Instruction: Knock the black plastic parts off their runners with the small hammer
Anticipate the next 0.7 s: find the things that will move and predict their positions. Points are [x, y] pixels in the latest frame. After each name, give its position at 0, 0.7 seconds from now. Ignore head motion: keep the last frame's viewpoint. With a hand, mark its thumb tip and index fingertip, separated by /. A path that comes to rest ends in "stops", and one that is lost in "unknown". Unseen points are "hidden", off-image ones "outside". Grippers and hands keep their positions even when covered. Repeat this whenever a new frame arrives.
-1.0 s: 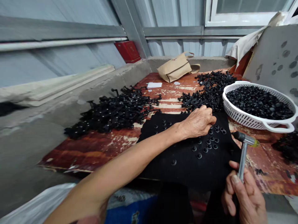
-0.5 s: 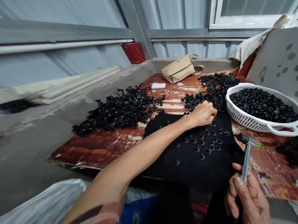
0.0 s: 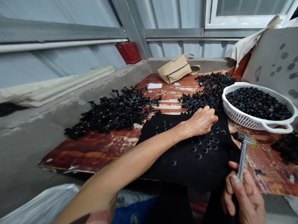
left hand: [211, 123]/[211, 126] [223, 128]/[224, 130]

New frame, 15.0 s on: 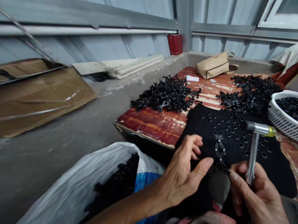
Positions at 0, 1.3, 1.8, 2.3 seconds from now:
small hammer with black and yellow head: [253, 151] [262, 156] [268, 171] [260, 174]
black plastic linkage piece: [220, 151] [218, 169] [219, 162] [219, 163]
left hand: [213, 156]/[206, 140] [222, 152]/[215, 163] [224, 145]/[215, 154] [223, 146]/[214, 155]
right hand: [232, 169]/[236, 172] [249, 172]/[243, 169] [255, 188]/[251, 182] [255, 191]/[247, 183]

